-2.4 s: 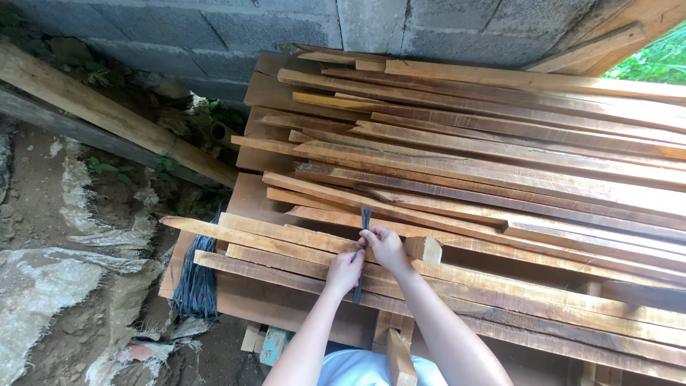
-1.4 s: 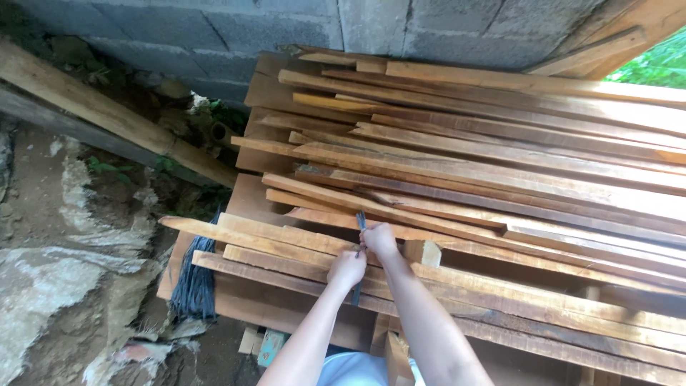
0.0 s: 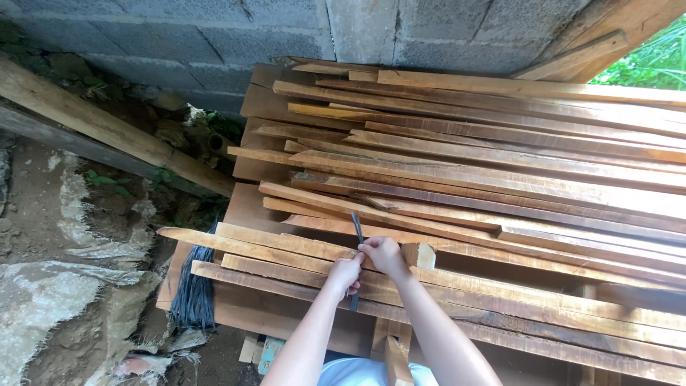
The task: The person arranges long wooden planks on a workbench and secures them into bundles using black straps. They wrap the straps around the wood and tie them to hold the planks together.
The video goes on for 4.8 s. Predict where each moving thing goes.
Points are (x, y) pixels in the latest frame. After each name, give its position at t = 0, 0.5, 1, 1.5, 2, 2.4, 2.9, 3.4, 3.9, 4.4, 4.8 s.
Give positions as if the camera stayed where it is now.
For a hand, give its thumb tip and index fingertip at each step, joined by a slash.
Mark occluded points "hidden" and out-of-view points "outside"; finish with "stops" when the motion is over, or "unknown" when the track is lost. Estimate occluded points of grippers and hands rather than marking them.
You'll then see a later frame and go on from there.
black strap: (358, 257) (359, 260) (358, 260) (358, 259) (358, 258) (359, 260) (358, 256) (358, 263) (356, 271) (363, 260) (361, 258)
left hand: (362, 255)/(361, 271) (364, 255)/(363, 273) (362, 255)/(363, 274) (362, 254)/(362, 272) (360, 253)/(361, 272) (361, 255)/(362, 274) (359, 255)/(362, 274) (323, 252)/(329, 268) (354, 309)/(356, 328) (330, 225)/(336, 246) (357, 198)/(363, 209)

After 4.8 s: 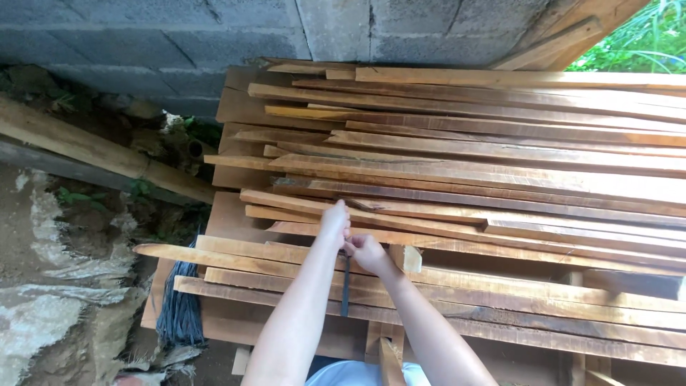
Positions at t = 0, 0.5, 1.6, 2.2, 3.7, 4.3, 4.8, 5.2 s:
left hand: (340, 200)/(346, 211) (341, 250)/(342, 248) (346, 250)/(346, 250) (347, 249)/(346, 252) (346, 254)/(343, 251) (354, 253)/(351, 254) (346, 320)/(338, 263) (341, 321)/(340, 265)
right hand: (342, 244)/(345, 252) (344, 239)/(346, 253) (351, 251)/(352, 253) (354, 254)/(356, 257) (348, 240)/(347, 249) (353, 227)/(347, 232) (346, 328)/(355, 260) (367, 322)/(354, 261)

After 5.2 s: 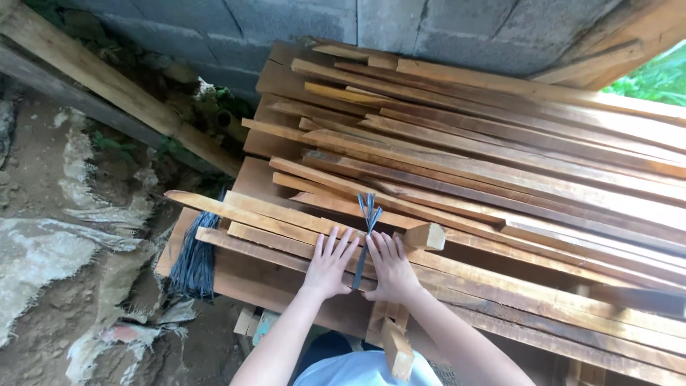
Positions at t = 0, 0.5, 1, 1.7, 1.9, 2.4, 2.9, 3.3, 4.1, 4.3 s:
black strap: hidden hidden hidden (188, 240) (180, 244) (286, 257) (410, 286) (507, 349) (530, 357) (530, 353)
left hand: (347, 292)/(356, 239) (330, 283)/(328, 256) (193, 267)/(191, 260) (193, 268)/(202, 264) (199, 267)/(203, 261) (209, 256)/(211, 253) (383, 281)/(386, 274) (461, 322)/(458, 298) (504, 370)/(505, 310) (501, 369)/(513, 308)
right hand: (371, 299)/(370, 237) (339, 254)/(345, 230) (196, 281)/(201, 275) (184, 251)/(186, 252) (185, 253)/(180, 259) (271, 239)/(273, 245) (411, 285)/(400, 287) (519, 335)/(505, 328) (555, 356)/(526, 360) (554, 356)/(523, 358)

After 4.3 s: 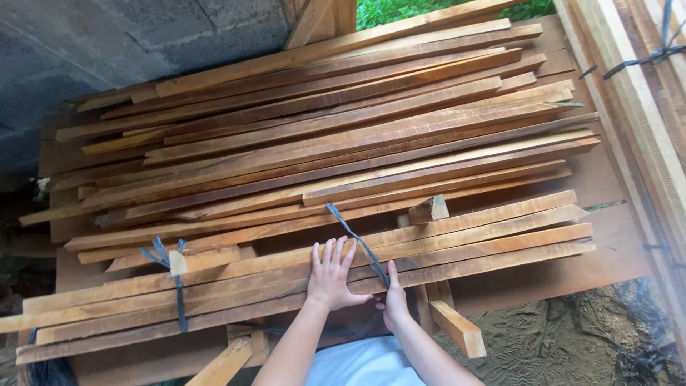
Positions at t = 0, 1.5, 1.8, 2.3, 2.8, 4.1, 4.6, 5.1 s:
black strap: (377, 272) (347, 340) (345, 342) (355, 329) (362, 342) (373, 237) (372, 239) (369, 243)
left hand: (369, 297)/(351, 243) (331, 241)/(325, 235) (331, 241)/(325, 240) (339, 239)/(330, 243) (372, 235)/(360, 239) (375, 240)/(377, 236) stops
right hand: (393, 263)/(377, 278) (366, 344)/(366, 352) (379, 336)/(376, 344) (388, 287)/(382, 290) (387, 290)/(379, 289) (389, 282)/(384, 299) (389, 284)/(385, 307) (391, 305)/(397, 326)

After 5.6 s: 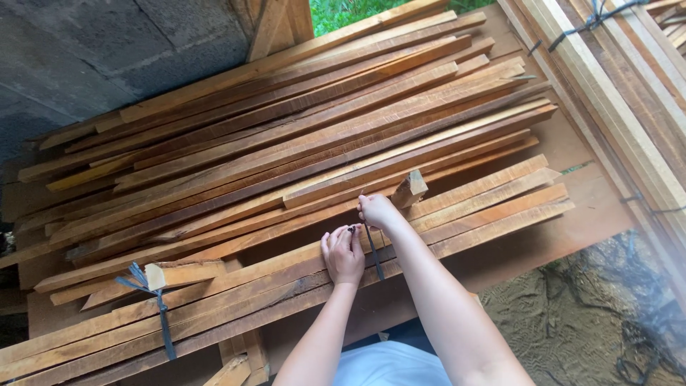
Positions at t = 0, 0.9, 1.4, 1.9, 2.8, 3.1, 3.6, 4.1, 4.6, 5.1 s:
black strap: (371, 242) (343, 214) (347, 213) (342, 201) (356, 198) (352, 202) (334, 199) (353, 204) stops
left hand: (358, 230)/(362, 229) (357, 230)/(361, 231) (358, 226)/(362, 227) (344, 205)/(348, 207) (338, 195)/(341, 196) (336, 184)/(343, 189) (362, 205)/(367, 204) (358, 200)/(362, 213) (362, 215)/(362, 214) (360, 213)/(361, 213)
right hand: (361, 196)/(358, 210) (374, 220)/(365, 214) (365, 246)/(363, 246) (368, 236)/(365, 235) (365, 222)/(360, 220) (367, 239)/(361, 240) (358, 216)/(352, 222) (363, 208)/(357, 214) (366, 209)/(375, 211) (365, 221)/(363, 220)

